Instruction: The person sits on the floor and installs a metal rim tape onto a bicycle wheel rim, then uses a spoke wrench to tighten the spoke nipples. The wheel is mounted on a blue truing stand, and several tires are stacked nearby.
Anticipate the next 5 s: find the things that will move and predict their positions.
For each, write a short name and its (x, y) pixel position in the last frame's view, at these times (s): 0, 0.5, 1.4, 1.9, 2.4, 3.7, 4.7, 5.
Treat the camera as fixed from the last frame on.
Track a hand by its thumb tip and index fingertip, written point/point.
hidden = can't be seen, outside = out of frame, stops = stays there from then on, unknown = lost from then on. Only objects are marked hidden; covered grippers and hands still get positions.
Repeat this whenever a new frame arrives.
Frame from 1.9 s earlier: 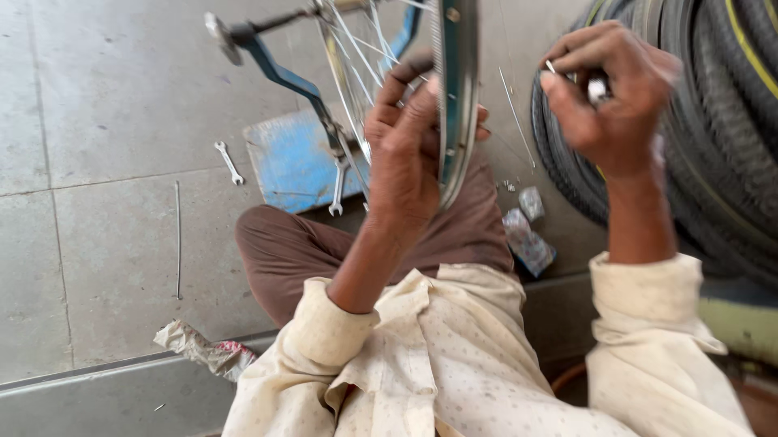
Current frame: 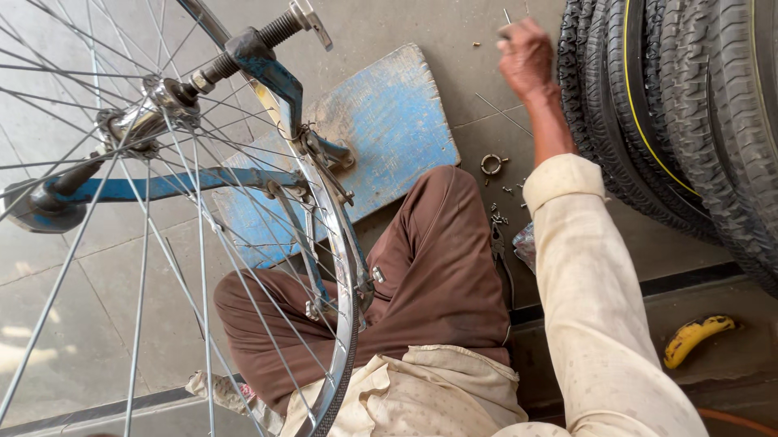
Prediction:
spoked metal bicycle wheel: hidden hidden (153, 283) outside outside outside stops
small metal spoke nipple: hidden hidden (747, 350) outside outside outside hidden hidden
right hand: (504, 41)/(501, 33) (470, 44)/(475, 39) (691, 348)/(755, 359) outside outside outside outside outside

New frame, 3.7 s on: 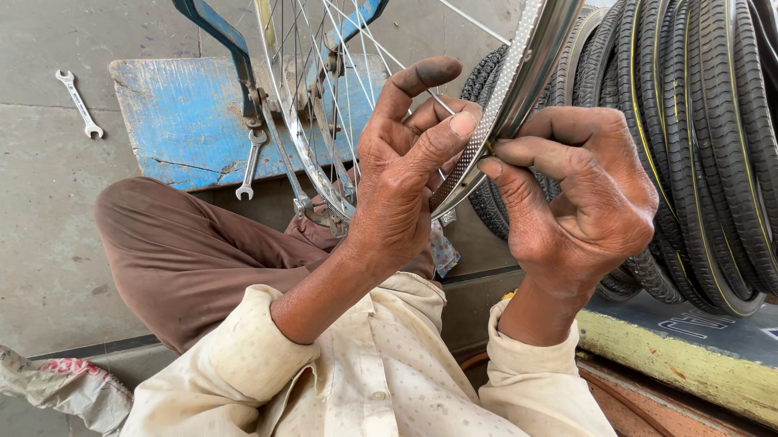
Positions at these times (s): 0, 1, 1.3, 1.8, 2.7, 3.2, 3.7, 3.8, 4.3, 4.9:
spoked metal bicycle wheel: (389, 73) (387, 74) (385, 74) (391, 74) (390, 74) (388, 74) (400, 83) (403, 86) (409, 89) (408, 94)
left hand: (463, 126)/(447, 67) (465, 128)/(450, 71) (465, 127)/(452, 66) (466, 127)/(455, 67) (464, 131)/(454, 72) (460, 134)/(456, 83) (459, 132)/(475, 102) (461, 132)/(477, 108) (466, 130)/(478, 117) (469, 128)/(481, 116)
right hand: (478, 153)/(510, 144) (481, 143)/(504, 140) (480, 142)/(501, 140) (470, 155)/(502, 144) (463, 160)/(501, 138) (464, 158)/(499, 141) (477, 151)/(508, 135) (474, 157)/(512, 139) (475, 158)/(509, 136) (483, 167)/(517, 140)

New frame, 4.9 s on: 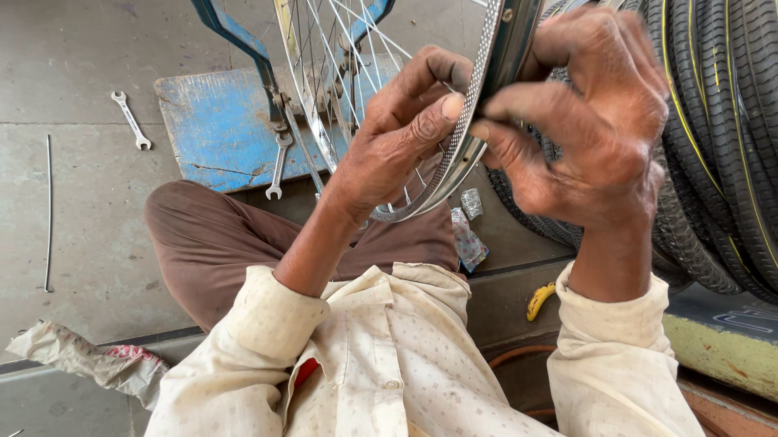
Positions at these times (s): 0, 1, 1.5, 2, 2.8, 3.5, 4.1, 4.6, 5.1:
spoked metal bicycle wheel: (395, 73) (408, 80) (404, 80) (408, 83) (414, 93) (459, 124) (466, 33) (454, 29) (441, 45)
left hand: (454, 99)/(471, 89) (457, 101)/(476, 95) (456, 100)/(473, 94) (461, 85)/(476, 96) (455, 87)/(495, 76) (460, 100)/(497, 94) (463, 96)/(496, 75) (463, 85)/(502, 70) (460, 104)/(485, 84)
right hand: (471, 138)/(500, 106) (486, 120)/(510, 110) (495, 125)/(506, 108) (510, 123)/(513, 103) (574, 121)/(591, 103) (474, 147)/(473, 137) (432, 155)/(435, 150) (433, 162)/(439, 160) (436, 170)/(444, 172)

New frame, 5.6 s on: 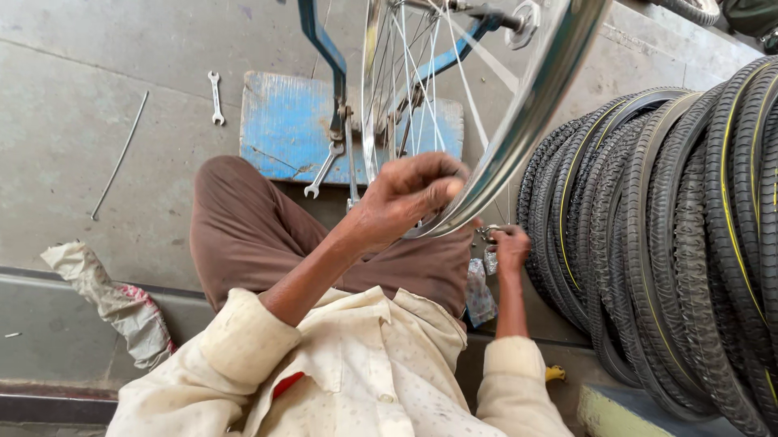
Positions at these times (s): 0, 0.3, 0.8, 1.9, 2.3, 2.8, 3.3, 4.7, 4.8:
spoked metal bicycle wheel: (456, 85) (452, 89) (446, 145) (436, 161) (436, 160) (439, 166) (430, 174) (438, 172) (438, 171)
round metal spoke wrench: (491, 233) (495, 212) (417, 177) (391, 169) (391, 170) (392, 177) (383, 202) stops
left hand: (450, 190)/(463, 190) (412, 219)/(412, 208) (401, 210)/(396, 183) (367, 163)/(382, 175) (361, 159)/(382, 164) (371, 159)/(391, 158) (386, 181)/(395, 162) (402, 194)/(390, 191) (402, 190)/(390, 190)
right hand: (495, 227)/(498, 225) (503, 210)/(506, 203) (426, 183)/(427, 164) (406, 163)/(401, 156) (409, 163)/(402, 158) (397, 164)/(397, 160) (382, 188)/(388, 182) (402, 207)/(390, 198) (399, 204)/(390, 194)

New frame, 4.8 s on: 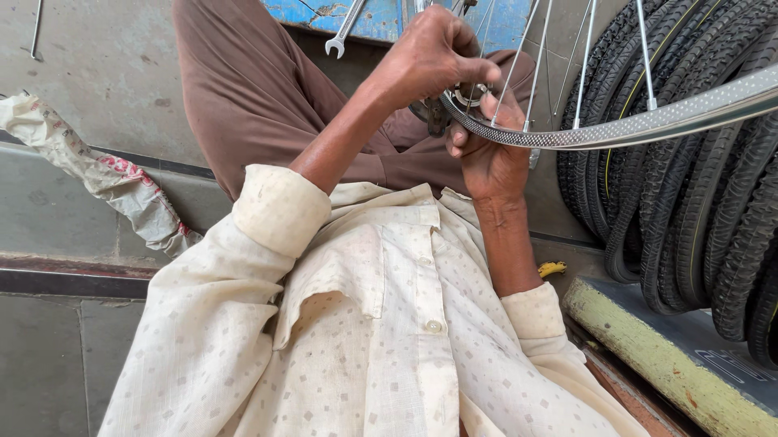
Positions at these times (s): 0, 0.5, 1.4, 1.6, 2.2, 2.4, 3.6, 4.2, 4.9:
spoked metal bicycle wheel: (571, 55) (578, 54) (584, 52) (586, 55) (588, 49) (591, 48) (584, 54) (584, 50) (590, 47)
round metal spoke wrench: (469, 92) (468, 93) (474, 88) (464, 89) (466, 86) (496, 95) (483, 90) (461, 85) (470, 92)
left hand: (498, 74)/(474, 71) (500, 72)/(463, 66) (480, 84)/(481, 72) (488, 78)/(463, 49) (489, 70)/(479, 63) (486, 95)/(508, 69) (476, 89)/(490, 75) (477, 70)/(454, 34) (495, 78)/(484, 76)
right hand: (498, 98)/(481, 80) (496, 103)/(482, 83) (497, 88)/(475, 72) (490, 99)/(474, 75) (492, 83)/(474, 71) (521, 105)/(495, 83) (509, 92)/(480, 80) (489, 96)/(483, 67) (502, 90)/(490, 97)

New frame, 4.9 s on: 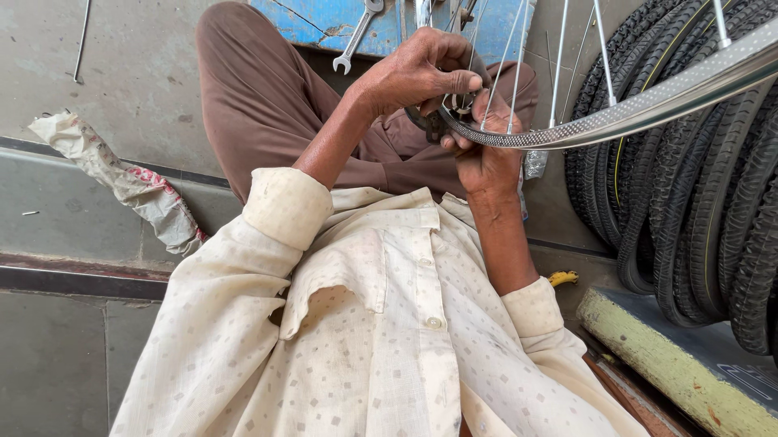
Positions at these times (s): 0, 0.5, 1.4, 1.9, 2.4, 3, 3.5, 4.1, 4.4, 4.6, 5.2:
spoked metal bicycle wheel: (571, 55) (572, 51) (567, 55) (568, 50) (567, 56) (578, 41) (582, 29) (571, 31) (564, 37) (564, 37) outside
round metal spoke wrench: (459, 100) (486, 102) (459, 97) (482, 103) (454, 82) (462, 88) (458, 80) (462, 94) (464, 102) (473, 112) (473, 77)
left hand: (481, 86)/(473, 84) (486, 115)/(483, 92) (472, 71)/(447, 68) (471, 105)/(488, 93) (460, 93)/(451, 65) (473, 98)/(463, 76) (471, 87)/(454, 59) (481, 87)/(461, 39) (475, 17)/outside (473, 18)/outside (494, 40)/outside
right hand: (490, 97)/(480, 103) (516, 124)/(514, 86) (479, 91)/(469, 85) (506, 111)/(477, 107) (497, 126)/(508, 96) (485, 111)/(485, 80) (474, 104)/(472, 73) (463, 104)/(467, 71) (466, 113)/(472, 92) (478, 112)/(483, 97) (481, 77)/(490, 58)

